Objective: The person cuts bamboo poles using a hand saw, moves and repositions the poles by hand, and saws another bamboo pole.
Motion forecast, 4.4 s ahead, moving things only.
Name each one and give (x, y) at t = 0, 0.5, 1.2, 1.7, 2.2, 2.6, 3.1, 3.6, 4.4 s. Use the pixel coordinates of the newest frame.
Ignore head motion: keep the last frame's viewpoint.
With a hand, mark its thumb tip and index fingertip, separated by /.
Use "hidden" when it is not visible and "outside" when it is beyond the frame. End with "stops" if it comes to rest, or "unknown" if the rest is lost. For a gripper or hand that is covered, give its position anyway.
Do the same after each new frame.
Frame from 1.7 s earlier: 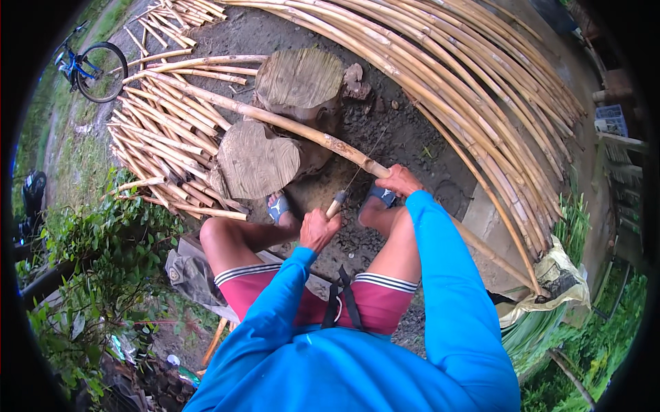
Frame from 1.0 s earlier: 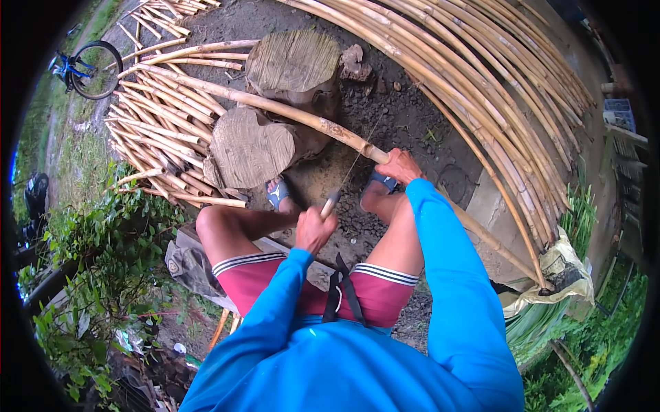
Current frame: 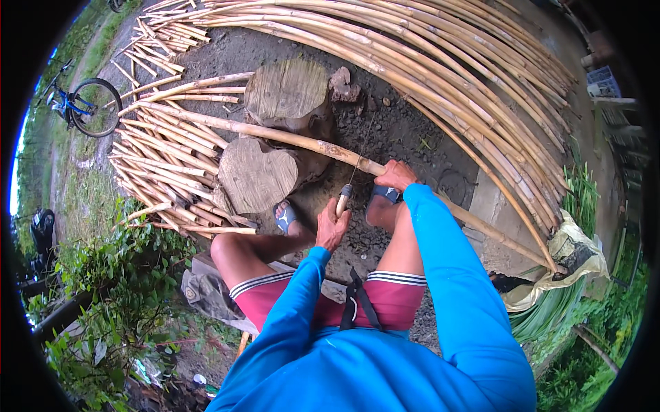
hand saw with wooden handle: (352, 177) (347, 194) (353, 178) (343, 211) (351, 179) (340, 208) (354, 171) (354, 175) (354, 209)
long bamboo pole: (344, 156) (346, 157) (345, 156) (348, 155) (341, 156) (346, 154) (342, 155) (345, 152) (358, 159)
left hand: (349, 211)/(340, 210) (342, 227)/(335, 230) (346, 211)/(338, 217) (341, 232)/(334, 235) (342, 214)/(334, 221) (334, 238)/(328, 241) (346, 206)/(338, 216) (347, 210)/(336, 218) (348, 244)/(342, 246)
right hand: (379, 180)/(387, 175) (380, 179)/(390, 175) (380, 181)/(388, 176) (384, 179)/(391, 172) (378, 179)/(387, 174) (382, 179)/(388, 173) (376, 179)/(382, 175) (382, 179)/(387, 176) (395, 184)/(402, 180)

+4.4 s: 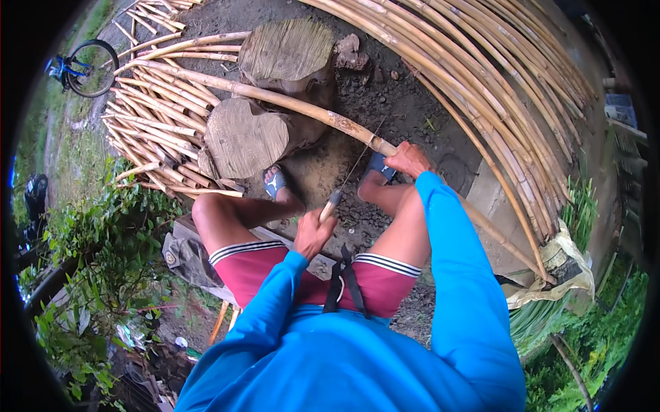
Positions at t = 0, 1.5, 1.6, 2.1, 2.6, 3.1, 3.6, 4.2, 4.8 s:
hand saw with wooden handle: (344, 182) (342, 183) (327, 185) (347, 163) (340, 175) (347, 165) (345, 171) (354, 137) (342, 173)
left hand: (334, 219)/(328, 220) (330, 214)/(323, 215) (316, 218)/(310, 215) (333, 197)/(323, 199) (328, 209)/(320, 207) (332, 200)/(321, 200) (333, 204)/(324, 205) (343, 173)/(334, 180) (331, 210)/(323, 216)

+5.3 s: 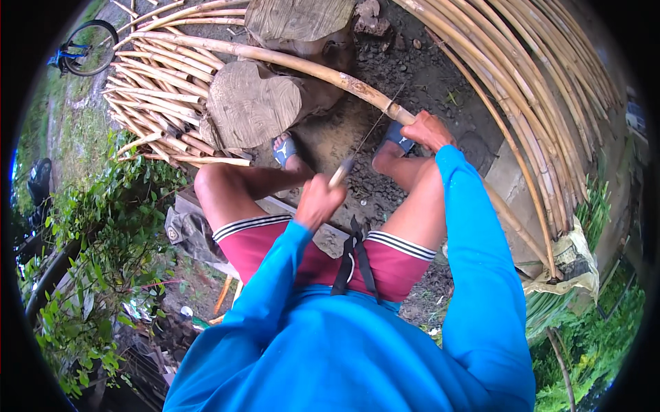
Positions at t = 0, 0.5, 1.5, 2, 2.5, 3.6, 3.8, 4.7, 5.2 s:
hand saw with wooden handle: (358, 150) (377, 120) (372, 116) (349, 163) (364, 123) (374, 108) (352, 160) (350, 161) (365, 117)
long bamboo pole: (371, 95) (370, 95) (365, 94) (374, 95) (359, 90) (361, 92) (374, 93) (372, 97) (360, 93)
left hand: (341, 187)/(334, 189) (353, 171)/(354, 164) (357, 157)/(344, 158) (332, 197)/(330, 192) (343, 159)/(336, 156) (354, 157)/(347, 155) (336, 192)/(333, 189) (331, 200)/(326, 199) (346, 155)/(337, 160)
right hand: (410, 131)/(417, 130) (407, 135)/(412, 131) (402, 127)/(409, 123) (411, 129)/(417, 126) (397, 118)/(404, 114) (397, 127)/(405, 124) (408, 129)/(416, 126) (407, 131)/(413, 129) (392, 125)/(401, 121)

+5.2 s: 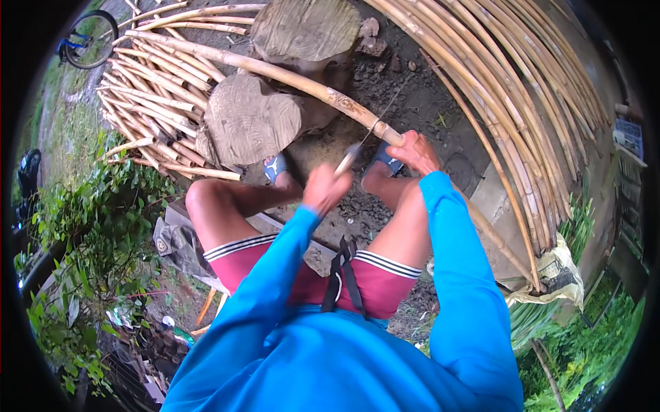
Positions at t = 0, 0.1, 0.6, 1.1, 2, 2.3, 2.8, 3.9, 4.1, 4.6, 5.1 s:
hand saw with wooden handle: (364, 140) (370, 133) (345, 188) (353, 171) (355, 181) (380, 128) (348, 181) (368, 142) (352, 171) (371, 138) (360, 166)
long bamboo pole: (361, 115) (361, 117) (374, 119) (369, 117) (377, 125) (365, 119) (371, 123) (364, 119) (369, 119) (358, 117) (367, 119)
left hand: (344, 177)/(334, 180) (351, 174)/(341, 176) (327, 221)/(325, 219) (333, 201)/(331, 198) (338, 201)/(336, 194) (353, 182)/(345, 183) (337, 206)/(334, 204) (347, 183)/(339, 184) (337, 199)/(335, 198) (349, 181)/(343, 183) (338, 201)/(337, 199)
right hand: (390, 149)/(397, 145) (392, 152)/(398, 149) (404, 158)/(411, 159) (397, 151)/(403, 148) (397, 157)/(404, 156) (392, 162)/(401, 160) (397, 161)/(406, 159) (396, 155)/(405, 157) (399, 159)/(407, 164) (394, 158)/(404, 164) (398, 158)/(405, 160)

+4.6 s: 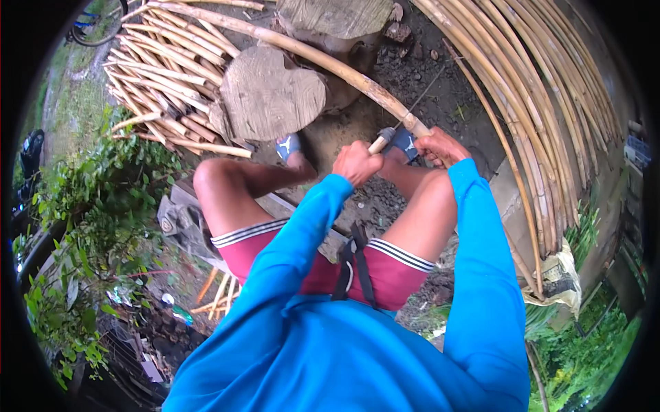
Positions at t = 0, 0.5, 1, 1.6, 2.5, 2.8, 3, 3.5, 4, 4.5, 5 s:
hand saw with wooden handle: (398, 124) (386, 151) (368, 172) (395, 113) (380, 149) (365, 165) (360, 161) (352, 160) (342, 157) (339, 154) (338, 146)
long bamboo pole: (387, 101) (396, 104) (400, 104) (380, 97) (401, 100) (393, 99) (393, 97) (387, 99) (377, 93) (371, 94) (363, 89)
left hand: (373, 166)/(365, 167) (361, 185)/(358, 183) (351, 196)/(348, 196) (372, 162)/(361, 165) (356, 180)/(353, 177) (350, 199)/(343, 201) (341, 198)/(331, 198) (330, 200)/(314, 199) (325, 196)/(317, 199) (326, 189)/(319, 193) (330, 181)/(323, 188)
right hand: (420, 147)/(429, 155) (425, 148)/(430, 150) (426, 149)/(434, 154) (416, 143)/(425, 146) (420, 139)/(428, 139) (419, 139)/(427, 140) (419, 135)/(428, 136) (414, 138)/(417, 144) (407, 131)/(421, 130) (404, 135)/(419, 130) (396, 106)/(403, 125)

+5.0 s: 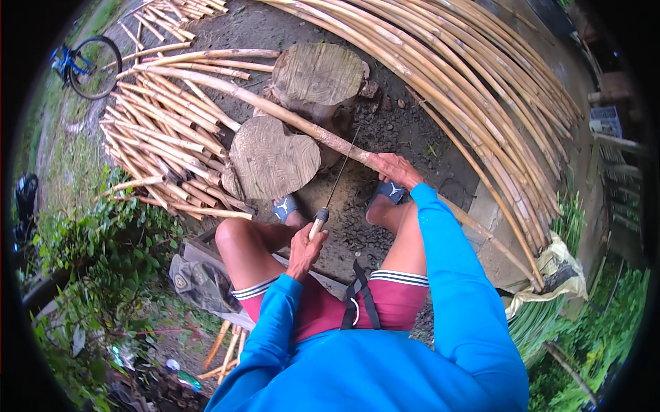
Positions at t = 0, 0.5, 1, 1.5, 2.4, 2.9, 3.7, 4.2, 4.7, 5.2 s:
hand saw with wooden handle: (329, 200) (350, 193) (348, 193) (338, 207) (349, 179) (352, 176) (357, 171) (346, 189) (347, 194) (348, 198)
left hand: (327, 231)/(321, 239) (343, 226)/(332, 229) (341, 224)/(334, 227) (330, 238)/(322, 243) (340, 207)/(332, 212) (346, 209)/(334, 214) (352, 202)/(343, 204) (340, 222)/(331, 225) stops
right hand: (373, 156)/(381, 171) (372, 156)/(382, 165) (371, 157)/(382, 167) (368, 160)/(380, 168) (374, 179)/(384, 169) (370, 174)/(382, 175) (372, 175)/(382, 169) stops

